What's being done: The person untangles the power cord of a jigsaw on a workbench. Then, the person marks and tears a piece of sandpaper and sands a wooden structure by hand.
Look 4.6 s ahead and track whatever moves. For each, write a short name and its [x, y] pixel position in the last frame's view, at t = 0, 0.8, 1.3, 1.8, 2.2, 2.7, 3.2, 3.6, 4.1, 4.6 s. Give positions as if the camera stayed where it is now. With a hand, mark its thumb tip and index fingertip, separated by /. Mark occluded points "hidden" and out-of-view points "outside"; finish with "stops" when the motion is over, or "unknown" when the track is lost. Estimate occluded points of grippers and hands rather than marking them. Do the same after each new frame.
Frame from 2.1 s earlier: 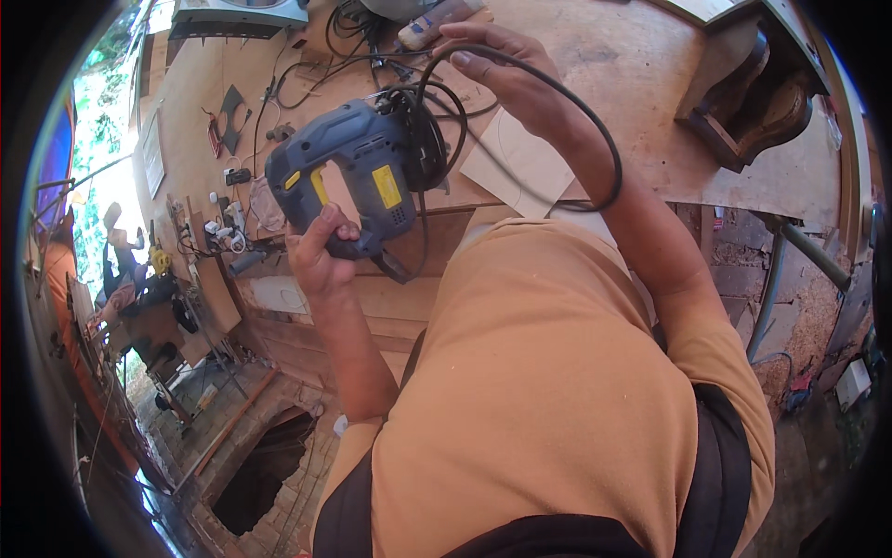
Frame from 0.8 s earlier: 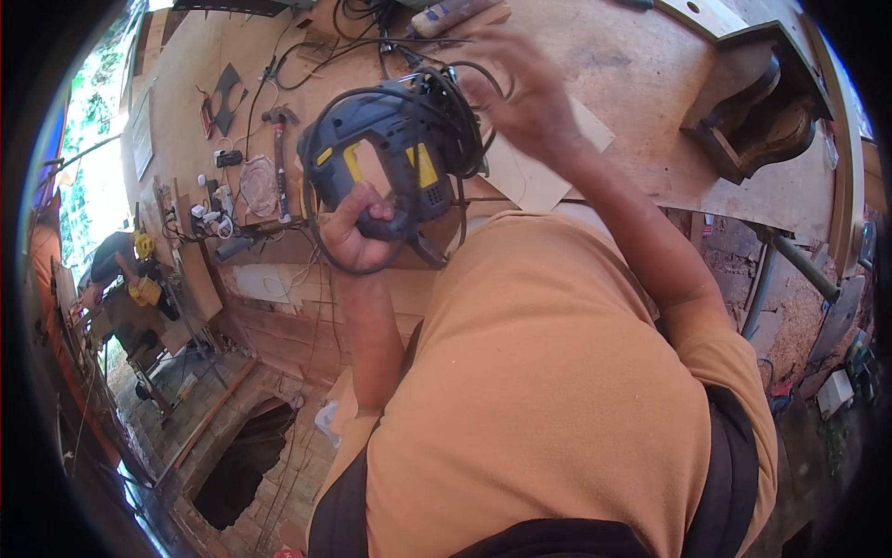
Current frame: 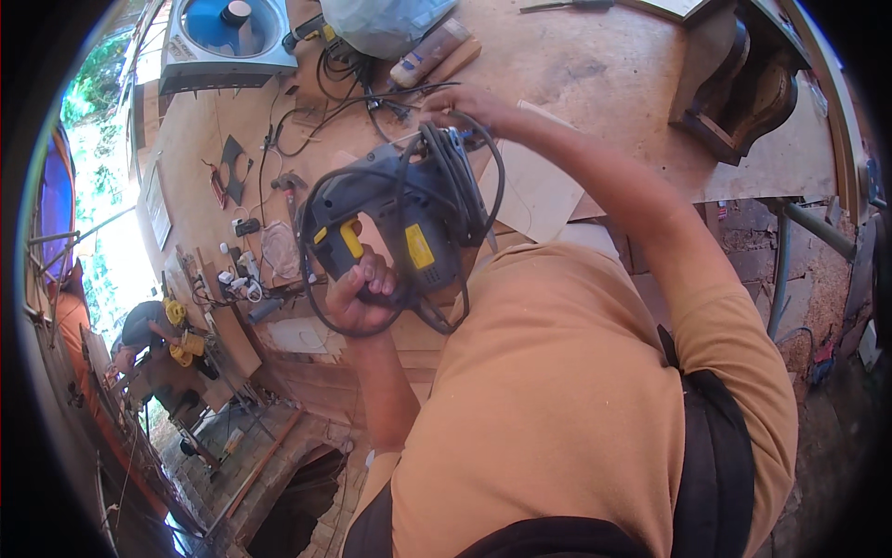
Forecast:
blue-grey jigsaw with yellow labels: [393, 220] [331, 214] [336, 227] [282, 207] [328, 208] [312, 213] [322, 216] [351, 234] [341, 230] [304, 238]
black jigsaw power cord: [467, 128] [375, 143] [461, 123] [480, 223] [476, 163] [542, 207] [493, 137] [425, 124] [409, 92] [481, 215]
left hand: [353, 272]/[358, 222] [300, 275]/[301, 224] [325, 264]/[317, 254] [271, 267]/[267, 246] [293, 290]/[291, 225] [302, 274]/[293, 246] [286, 308]/[272, 232] [321, 317]/[305, 254] [332, 290]/[317, 267] [290, 309]/[294, 291]
right hand: [427, 118]/[429, 114] [502, 150]/[523, 158] [714, 47]/[706, 50] [589, 122]/[593, 85] [396, 141]/[385, 91] [563, 216]/[530, 170] [395, 125]/[405, 59] [414, 108]/[402, 94] [452, 98]/[448, 91] [484, 241]/[489, 222]

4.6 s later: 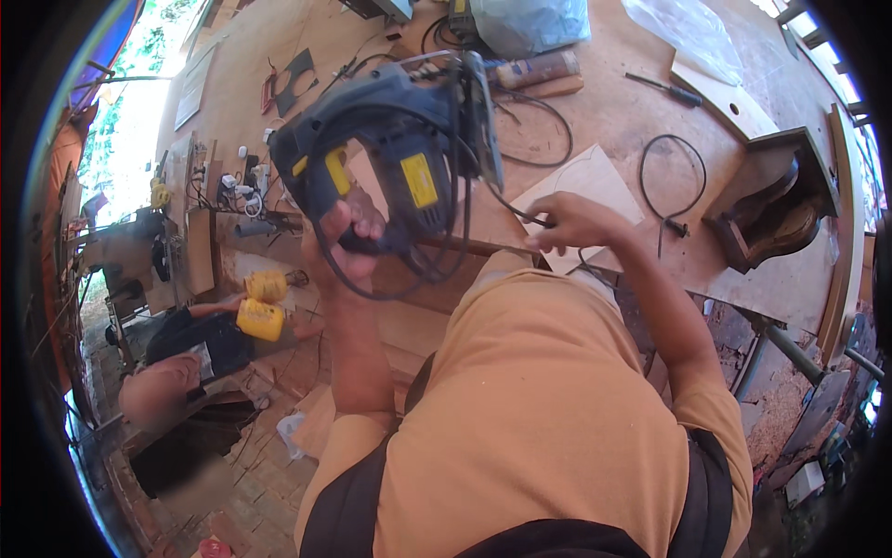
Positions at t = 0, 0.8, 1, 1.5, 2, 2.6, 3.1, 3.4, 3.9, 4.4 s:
blue-grey jigsaw with yellow labels: [387, 153] [346, 173] [332, 153] [389, 152] [411, 182] [379, 174] [387, 182] [393, 183] [398, 177] [398, 177]
black jigsaw power cord: [537, 220] [558, 235] [619, 257] [589, 157] [602, 138] [646, 183] [654, 186] [655, 185] [637, 168] [656, 170]
left hand: [340, 211]/[349, 197] [333, 210]/[324, 196] [301, 202]/[304, 195] [313, 222]/[331, 153] [375, 218]/[372, 201] [350, 195]/[353, 197] [372, 200]/[377, 208] [377, 207]/[378, 222] [467, 145]/[447, 116] [558, 200]/[559, 185]
right hand: [532, 242]/[538, 230] [693, 206]/[685, 182] [645, 227]/[637, 200] [481, 175]/[483, 119] [680, 79]/[636, 33] [723, 168]/[705, 154] [669, 230]/[680, 222] [670, 230]/[679, 225] [651, 149]/[651, 138] [600, 227]/[618, 191]

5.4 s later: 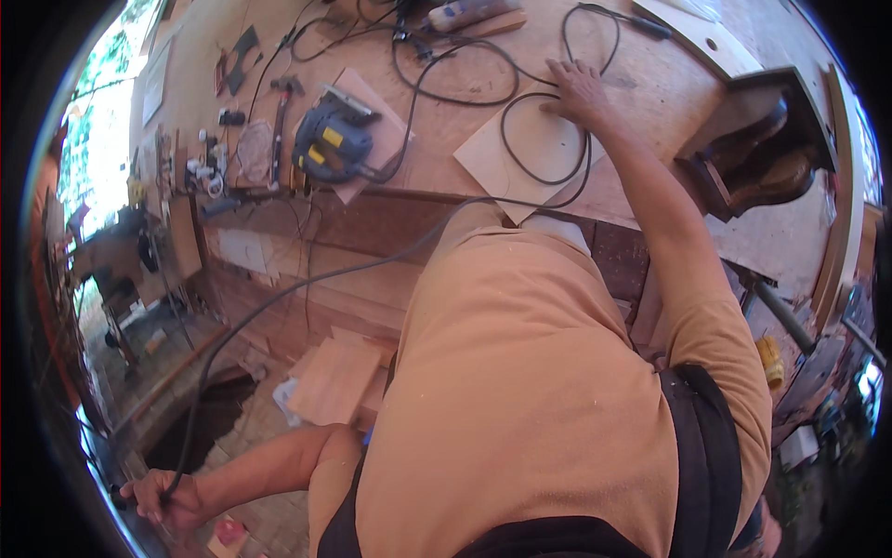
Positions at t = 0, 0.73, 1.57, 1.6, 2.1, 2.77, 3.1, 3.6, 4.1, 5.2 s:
black jigsaw power cord: [537, 153] [421, 245] [368, 266] [367, 265] [238, 338] [287, 277] [329, 260] [357, 260] [367, 269] [414, 163]
left hand: [137, 508]/[123, 491] [138, 379]/[134, 353] [159, 395]/[157, 381] [159, 396]/[158, 382] [158, 414]/[153, 401] [218, 276]/[221, 266] [287, 237]/[290, 231] [319, 240]/[321, 234] [331, 250]/[333, 245] [432, 86]/[422, 79]
right hand: [549, 101]/[553, 60] [527, 197]/[556, 187] [399, 292]/[411, 283] [400, 290]/[410, 281] [418, 257]/[421, 254] [558, 141]/[593, 127] [556, 140]/[588, 121] [572, 112]/[597, 98] [453, 206]/[448, 169] [542, 167]/[557, 138]

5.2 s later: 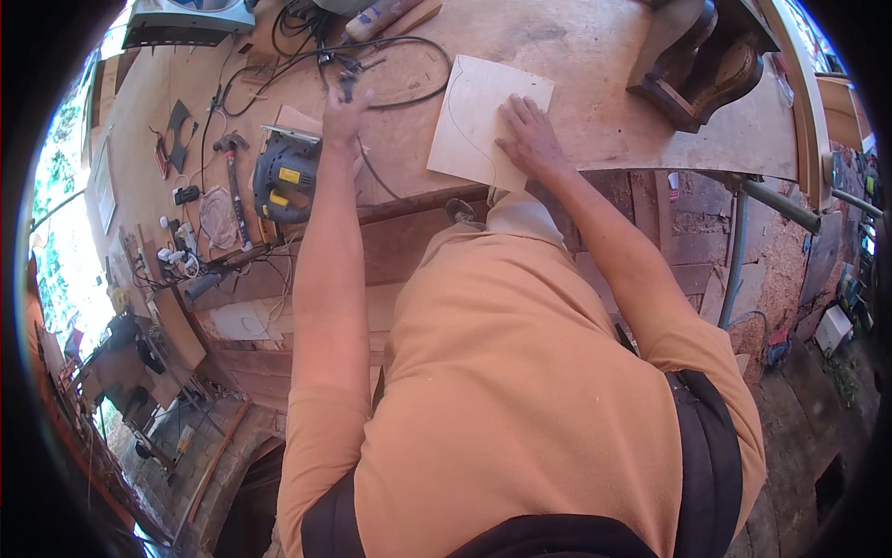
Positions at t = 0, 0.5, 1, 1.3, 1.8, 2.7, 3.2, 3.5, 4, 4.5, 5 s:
black jigsaw power cord: [376, 177] [393, 135] [367, 122] [342, 115] [350, 134] [345, 128] stops
left hand: [370, 96]/[358, 92] [393, 150]/[382, 129] [274, 43]/[267, 44] [228, 36]/[225, 42] [264, 83]/[263, 83] [386, 247]/[391, 241] [396, 270]/[398, 268] [401, 289]/[399, 278] [413, 264]/[406, 252] [410, 273]/[408, 263] [323, 275]/[332, 275]
right hand: [502, 139]/[507, 106] [502, 143]/[505, 107] [505, 141]/[508, 106] [513, 145]/[515, 109] [576, 248]/[594, 241] [563, 221]/[577, 214] [574, 234]/[586, 228] [584, 233]/[595, 227] [593, 225]/[601, 220] [590, 224]/[598, 218] [597, 216]/[604, 208]

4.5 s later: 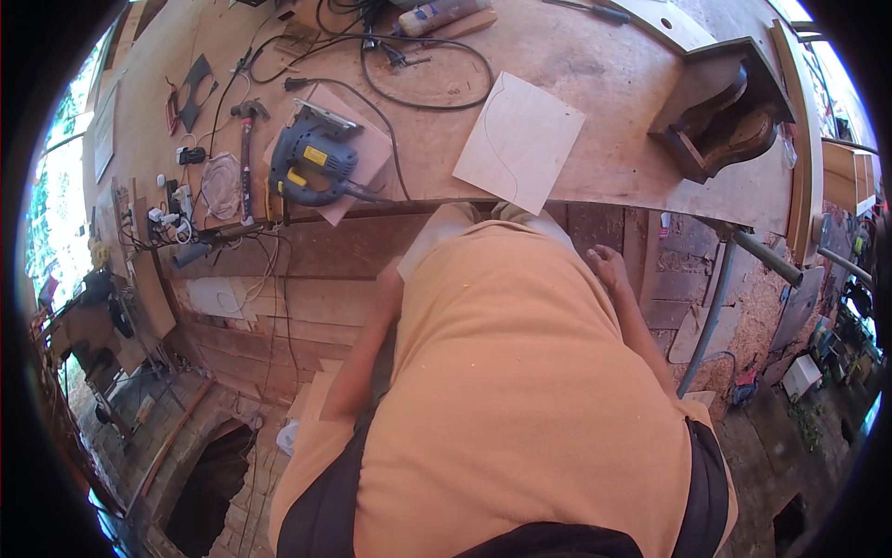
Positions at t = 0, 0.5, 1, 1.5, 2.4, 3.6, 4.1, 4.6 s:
dark pen: hidden [357, 266] [373, 203] [515, 166] [561, 199] [431, 179] [437, 172] [404, 181]
left hand: [416, 274]/[414, 264] [336, 264]/[344, 265] [328, 204]/[342, 205] [477, 183]/[480, 193] [452, 235]/[452, 239] [443, 175]/[452, 177] [455, 168]/[461, 175] [419, 173]/[430, 177]
right hand: [589, 252]/[597, 247] [598, 245]/[603, 238] [589, 198]/[598, 182] [525, 191]/[525, 193] [561, 215]/[564, 219] [529, 269]/[538, 258] [553, 282]/[561, 270] [567, 258]/[572, 246]

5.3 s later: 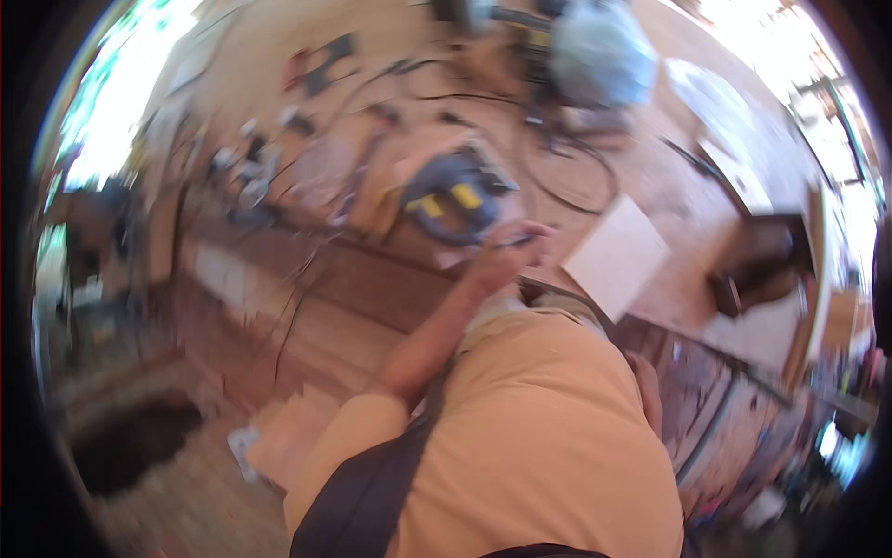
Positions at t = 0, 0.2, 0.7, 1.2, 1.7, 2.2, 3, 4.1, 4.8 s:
dark pen: [523, 239] [532, 238] [584, 245] [564, 244] [564, 250] [564, 257] [377, 118] [337, 97] [308, 99]
left hand: [546, 243]/[548, 236] [551, 245]/[552, 238] [599, 257]/[596, 247] [580, 256]/[574, 246] [576, 290]/[569, 269] [584, 265]/[572, 254] [392, 106]/[381, 102] [342, 95]/[330, 85] [323, 92]/[320, 86]
right hand: [621, 363]/[629, 354] [622, 360]/[631, 353] [634, 355]/[642, 350] [639, 357]/[644, 352] [641, 301]/[644, 293] [635, 302]/[641, 287] [630, 322]/[636, 316] [631, 345]/[640, 340] [620, 334]/[635, 332]

